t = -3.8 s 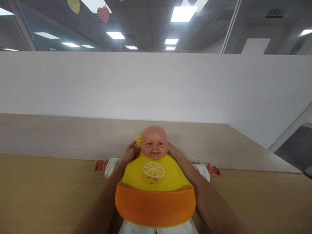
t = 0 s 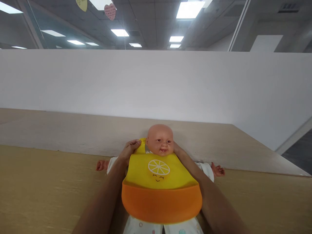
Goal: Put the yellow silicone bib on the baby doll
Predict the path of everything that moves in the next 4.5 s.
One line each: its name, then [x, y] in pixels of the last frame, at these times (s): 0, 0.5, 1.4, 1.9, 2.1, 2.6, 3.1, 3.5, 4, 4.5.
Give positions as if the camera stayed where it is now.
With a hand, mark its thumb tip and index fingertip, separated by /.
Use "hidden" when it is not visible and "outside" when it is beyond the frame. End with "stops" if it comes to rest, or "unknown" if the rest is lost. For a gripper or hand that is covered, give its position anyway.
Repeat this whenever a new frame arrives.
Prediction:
yellow and orange silicone bib: [160, 181] [160, 182] [159, 182] [158, 180] [159, 180] [159, 176] [157, 172] [157, 170] [157, 168] [157, 165]
baby doll in white pajamas: [162, 222] [165, 220] [167, 223] [166, 219] [167, 218] [165, 211] [163, 202] [161, 196] stops
left hand: [144, 144]/[141, 145] [147, 143]/[148, 140] [147, 143]/[149, 141] [148, 141]/[149, 140] [148, 141]/[149, 141] [146, 144]/[149, 144] [147, 144]/[150, 144] [147, 143]/[150, 144] [149, 143]/[150, 144] [136, 160]/[142, 150]

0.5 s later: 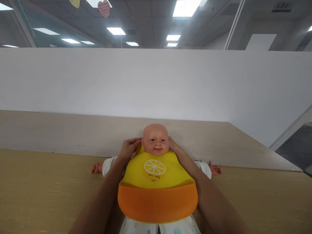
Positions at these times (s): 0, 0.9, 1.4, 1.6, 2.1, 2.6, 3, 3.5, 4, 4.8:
yellow and orange silicone bib: [156, 181] [156, 182] [155, 179] [155, 179] [155, 175] [154, 172] [154, 169] [153, 168] [154, 165] [154, 162]
baby doll in white pajamas: [158, 220] [161, 223] [160, 219] [160, 219] [159, 211] [158, 202] [156, 196] stops
left hand: [143, 143]/[144, 140] [143, 143]/[146, 141] [144, 141]/[145, 140] [144, 141]/[145, 140] [142, 144]/[145, 144] [143, 144]/[147, 144] [143, 143]/[146, 144] [146, 142]/[147, 144] [132, 160]/[139, 150] [132, 167]/[138, 150]

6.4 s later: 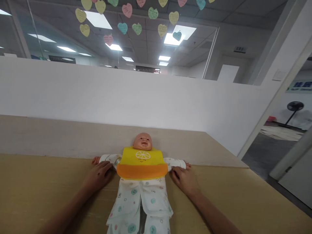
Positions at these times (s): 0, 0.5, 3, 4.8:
right hand: [174, 172]/[173, 175] [171, 170]/[170, 171] [173, 208]/[168, 203] [169, 214]/[168, 207]

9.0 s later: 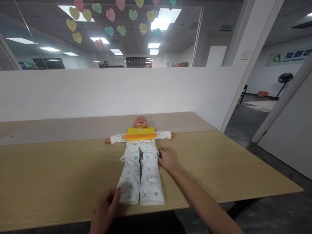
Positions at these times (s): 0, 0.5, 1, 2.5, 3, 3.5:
yellow and orange silicone bib: [140, 134] [140, 134] [140, 134] [140, 134] [141, 137] [142, 143]
baby doll in white pajamas: [140, 146] [140, 146] [140, 146] [140, 146] [140, 146] [142, 152]
left hand: [121, 190]/[117, 202] [137, 218]/[141, 213] [142, 221]/[149, 204] [113, 142]/[114, 144] [132, 123]/[133, 126] [132, 125]/[137, 125]
right hand: [158, 155]/[159, 155] [158, 156]/[159, 156] [159, 155]/[161, 154] [165, 139]/[163, 140] unknown

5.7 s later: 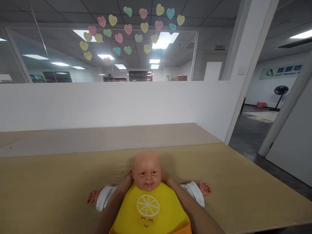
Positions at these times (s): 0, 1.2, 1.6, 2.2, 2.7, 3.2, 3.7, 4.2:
baby doll in white pajamas: [149, 227] outside outside outside outside stops
left hand: [141, 172]/[143, 169] [141, 179]/[143, 172] [141, 181]/[146, 177] [135, 171]/[137, 165] [136, 172]/[138, 166] [136, 173]/[139, 167] [132, 167]/[129, 161] [133, 177]/[134, 162]

